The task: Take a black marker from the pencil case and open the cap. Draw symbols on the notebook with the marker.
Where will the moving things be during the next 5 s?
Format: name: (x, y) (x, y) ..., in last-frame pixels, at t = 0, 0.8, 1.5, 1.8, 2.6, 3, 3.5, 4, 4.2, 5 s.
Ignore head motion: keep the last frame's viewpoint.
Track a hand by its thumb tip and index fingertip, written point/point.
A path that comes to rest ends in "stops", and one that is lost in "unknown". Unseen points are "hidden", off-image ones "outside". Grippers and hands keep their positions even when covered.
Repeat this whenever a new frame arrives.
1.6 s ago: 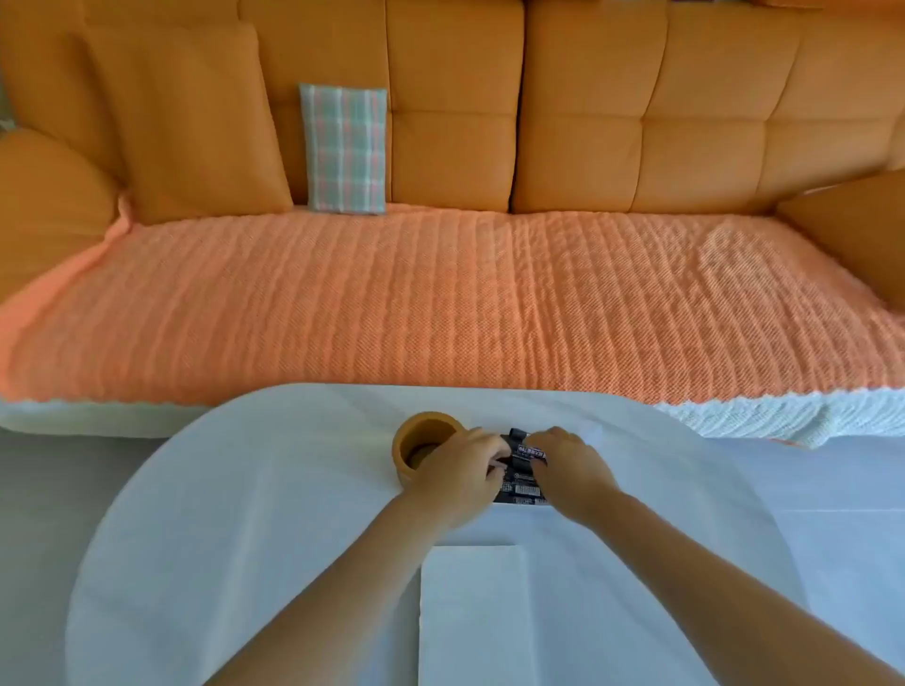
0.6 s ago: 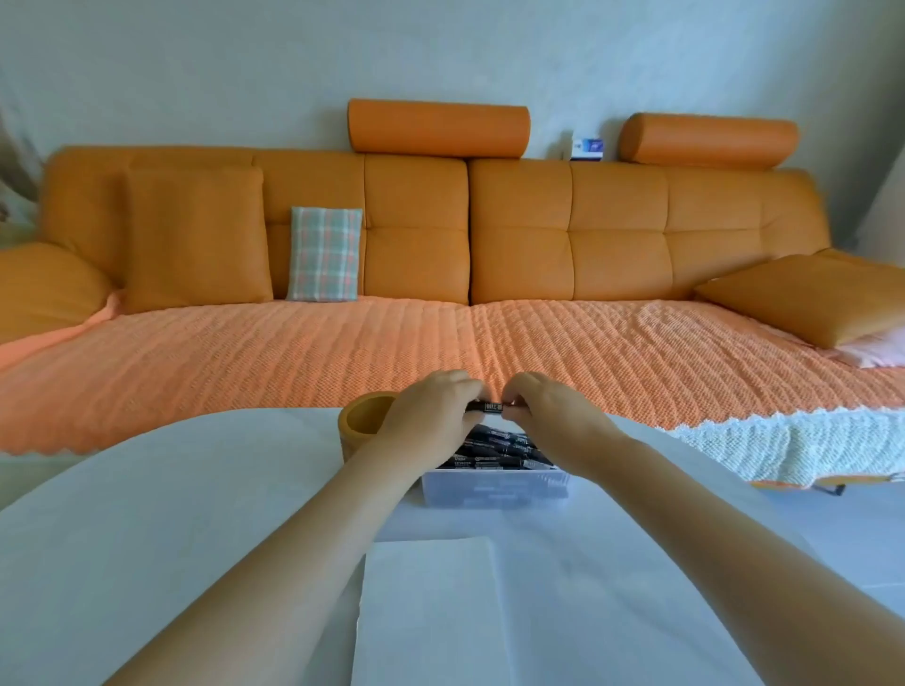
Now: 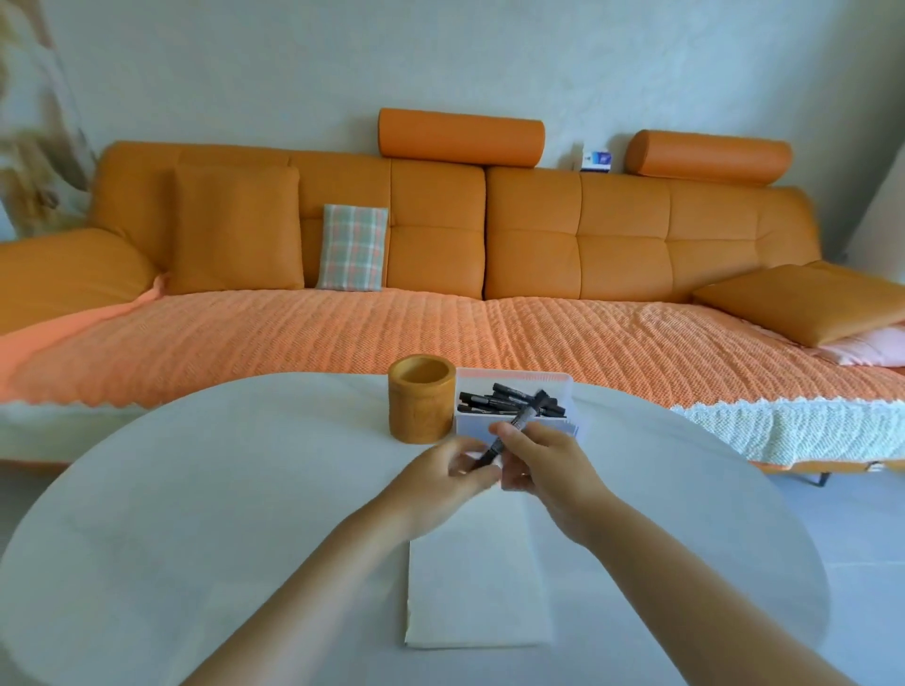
black marker: (512, 429) (470, 482) (461, 493) (488, 467) (499, 458) (484, 463) (477, 472) (478, 477) stops
left hand: (499, 466)/(493, 455) (465, 478)/(460, 473) (447, 491)/(449, 492) (423, 484)/(425, 472) (436, 491)/(432, 456) (444, 506)/(437, 473) stops
right hand: (497, 427)/(492, 448) (466, 483)/(474, 483) (446, 508)/(464, 488) (503, 469)/(478, 461) (478, 455)/(460, 452) (448, 475)/(456, 474) (442, 477)/(458, 478) (444, 482)/(462, 482) stops

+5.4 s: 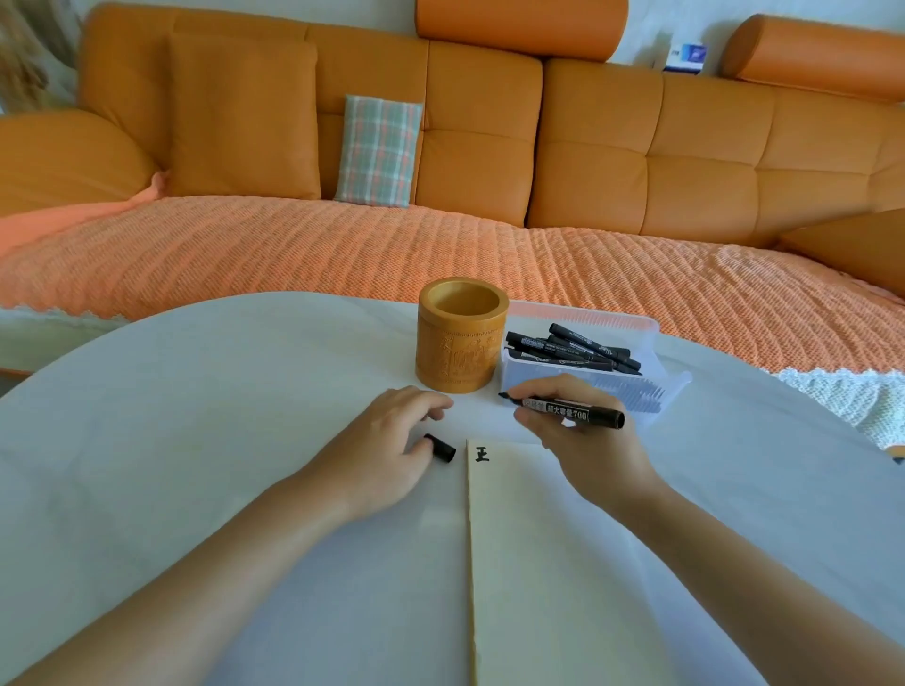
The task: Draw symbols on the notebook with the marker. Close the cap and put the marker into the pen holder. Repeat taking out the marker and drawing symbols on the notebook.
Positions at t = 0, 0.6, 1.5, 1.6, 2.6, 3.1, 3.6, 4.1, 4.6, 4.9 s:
black marker: (564, 409) (540, 416) (490, 435) (490, 432) (489, 401) (483, 250) (441, 298) (455, 291) stops
black marker: (594, 347) (594, 347) (594, 347) (594, 347) (594, 347) (594, 347) (594, 347) (594, 347) (595, 329) (615, 309)
black marker cap: (440, 448) (444, 412) (465, 434) (468, 429) hidden hidden hidden hidden hidden hidden
left hand: (427, 434)/(453, 399) (441, 420)/(451, 409) (462, 428)/(462, 443) (467, 424)/(465, 443) (479, 382)/(477, 355) (447, 346)/(436, 284) (443, 335)/(438, 284) (544, 312)/(550, 311) (577, 360)/(572, 334) (584, 337)/(586, 272)
right hand: (520, 411)/(514, 394) (547, 428)/(532, 430) (507, 439)/(497, 439) (511, 429)/(500, 433) (503, 417)/(495, 427) (475, 245)/(468, 226) (436, 303)/(432, 322) (622, 339)/(598, 329) (596, 333)/(598, 333) (611, 316)/(597, 323)

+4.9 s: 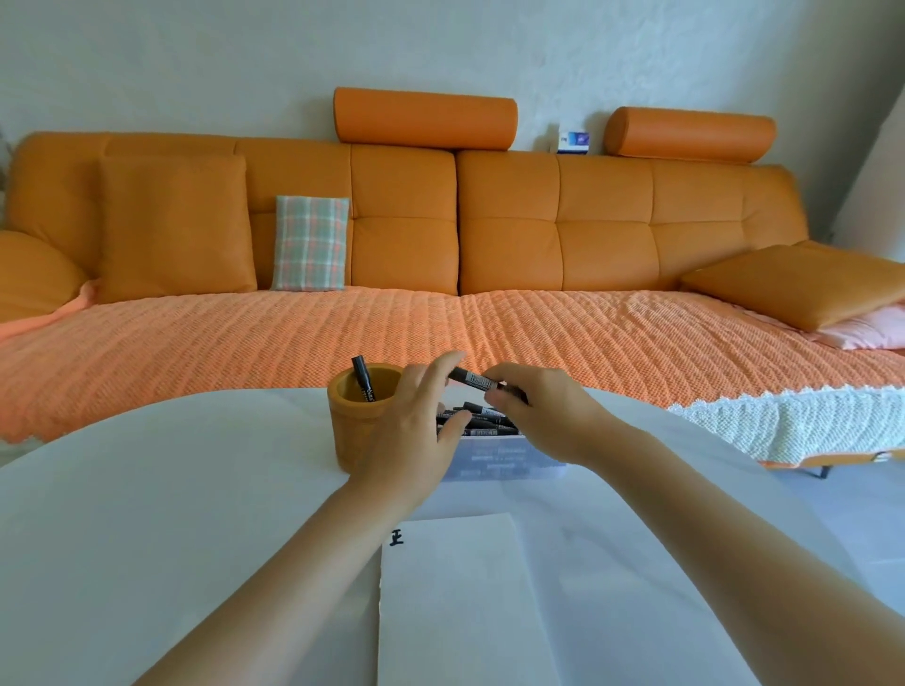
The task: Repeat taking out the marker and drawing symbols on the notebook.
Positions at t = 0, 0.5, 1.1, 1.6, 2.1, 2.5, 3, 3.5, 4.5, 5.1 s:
black marker: (489, 385) (405, 514) (397, 477) (370, 534) (384, 535) (387, 525) (407, 518) (396, 522) (406, 533) (409, 534)
left hand: (470, 412)/(462, 355) (388, 482)/(393, 480) (396, 486)/(397, 452) (403, 525)/(412, 497) (396, 516)/(401, 513) (394, 507)/(390, 522) (373, 525)/(363, 525) (407, 572)/(406, 511) (403, 567)/(401, 524) (403, 568)/(401, 524)
right hand: (492, 390)/(483, 396) (454, 510)/(458, 493) (424, 461)/(420, 467) (404, 518)/(415, 524) (407, 526)/(428, 536) (410, 515)/(438, 521) (459, 493)/(418, 473) (431, 503)/(421, 495) (417, 526)/(432, 531) (418, 529)/(434, 533)

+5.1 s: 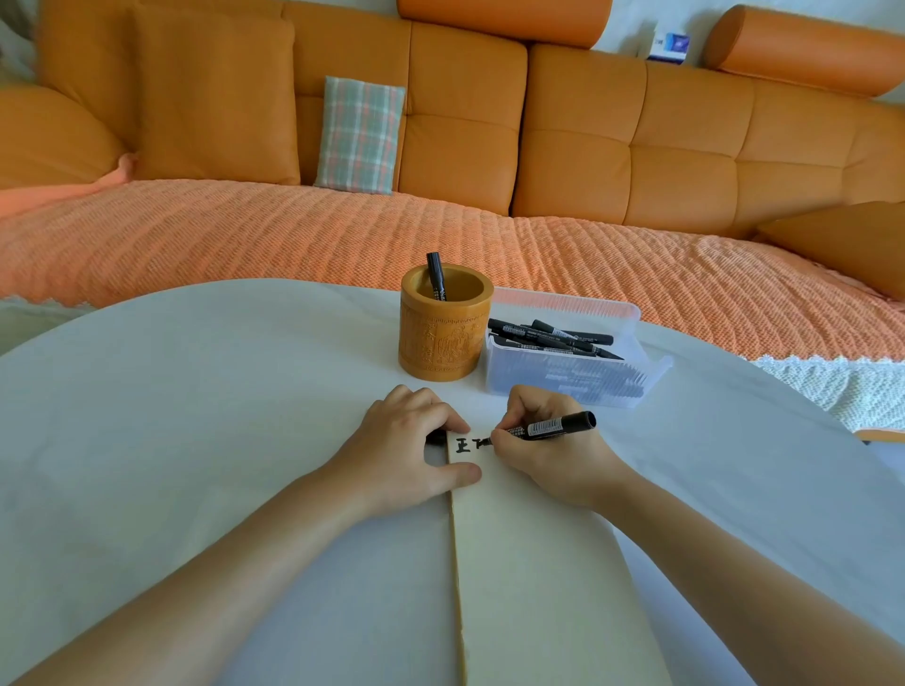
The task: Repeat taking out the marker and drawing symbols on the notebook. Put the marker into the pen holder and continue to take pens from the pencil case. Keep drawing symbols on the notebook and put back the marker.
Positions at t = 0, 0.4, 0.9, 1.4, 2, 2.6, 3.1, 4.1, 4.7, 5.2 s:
black marker: (542, 429) (538, 433) (551, 416) (520, 415) (505, 405) (487, 417) (478, 428) (459, 244) (421, 283) (421, 283)
black marker cap: (437, 437) (436, 438) (435, 438) (426, 420) (431, 394) (447, 408) hidden hidden hidden hidden
left hand: (482, 470)/(472, 430) (483, 468)/(471, 426) (481, 460)/(474, 419) (426, 426)/(430, 414) (426, 397)/(439, 385) (447, 408)/(461, 400) (459, 423)/(476, 418) (427, 348)/(424, 283) (427, 345)/(426, 284) (503, 495)/(492, 421)
right hand: (493, 436)/(512, 441) (486, 442)/(506, 449) (504, 414)/(507, 407) (532, 406)/(489, 407) (516, 402)/(489, 393) (497, 430)/(486, 405) (497, 428)/(512, 464) (454, 228)/(459, 210) (549, 296)/(521, 301) (554, 332)/(541, 323)

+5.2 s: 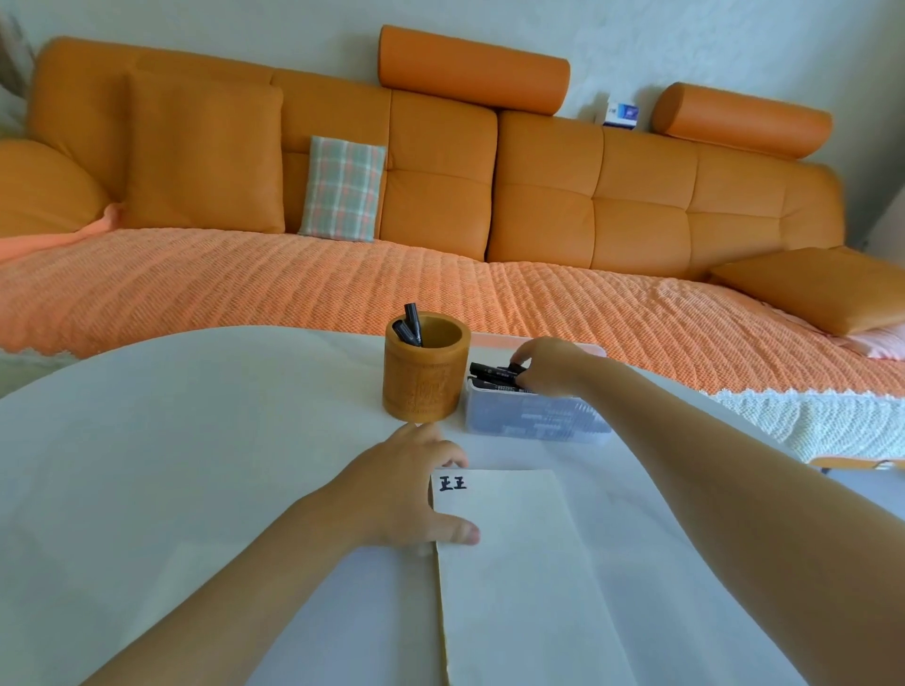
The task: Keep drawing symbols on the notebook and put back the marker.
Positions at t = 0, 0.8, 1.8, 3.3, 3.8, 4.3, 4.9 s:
black marker: (515, 372) (498, 451) (518, 416) (495, 451) (522, 457) (532, 433) (530, 462)
black marker cap: hidden hidden hidden (437, 440) (424, 462) (416, 462) (422, 467)
left hand: (484, 532)/(473, 461) (481, 461)/(478, 421) (461, 415)/(464, 413) (442, 446)/(438, 438) (439, 462)/(441, 454) (440, 459)/(440, 447) (465, 504)/(457, 461)
right hand: (528, 374)/(516, 366) (518, 455)/(463, 422) (514, 408)/(502, 405) (489, 451)/(495, 469) (514, 426)/(482, 419) (501, 447)/(489, 444) (490, 467)/(508, 472)

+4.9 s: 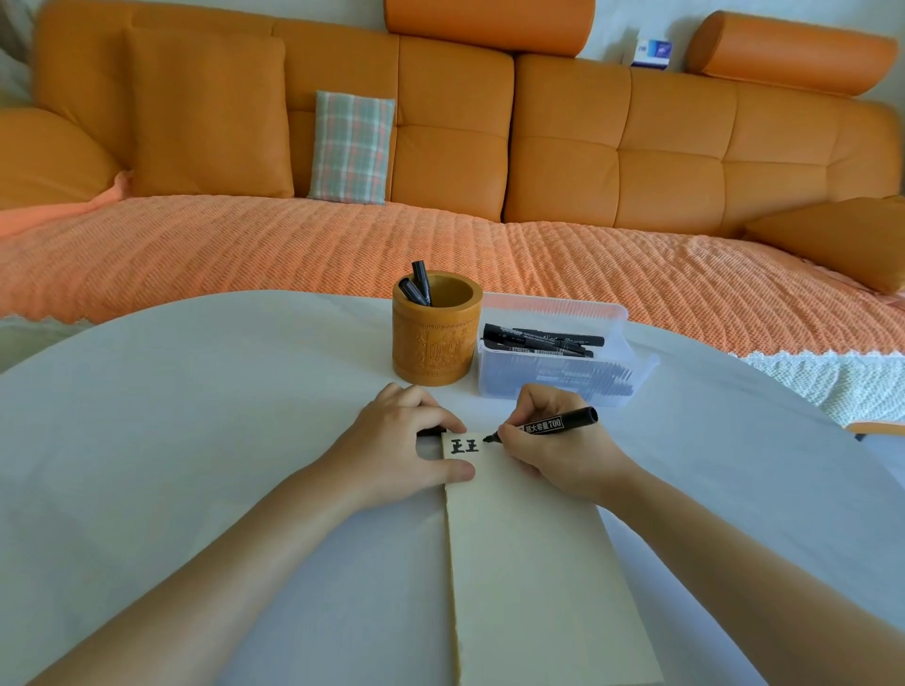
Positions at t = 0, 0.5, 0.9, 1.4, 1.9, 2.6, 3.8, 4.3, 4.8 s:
black marker: (544, 424) (542, 429) (546, 432) (542, 434) (547, 435) (515, 409) (486, 413) (478, 424) (525, 309)
black marker cap: (431, 430) (431, 431) (432, 432) (431, 430) (431, 431) (435, 420) (446, 407) hidden hidden
left hand: (476, 467)/(468, 423) (478, 467)/(468, 426) (480, 469)/(468, 427) (478, 469)/(468, 426) (478, 470)/(468, 428) (429, 414)/(434, 398) (451, 403)/(463, 399) (458, 422)/(456, 421) (412, 331)/(382, 283)
right hand: (502, 430)/(521, 434) (498, 433)/(522, 438) (498, 436)/(521, 443) (497, 440)/(518, 445) (501, 446)/(524, 445) (536, 393)/(484, 361) (492, 426)/(480, 397) (489, 426)/(502, 463) (510, 296)/(514, 289)

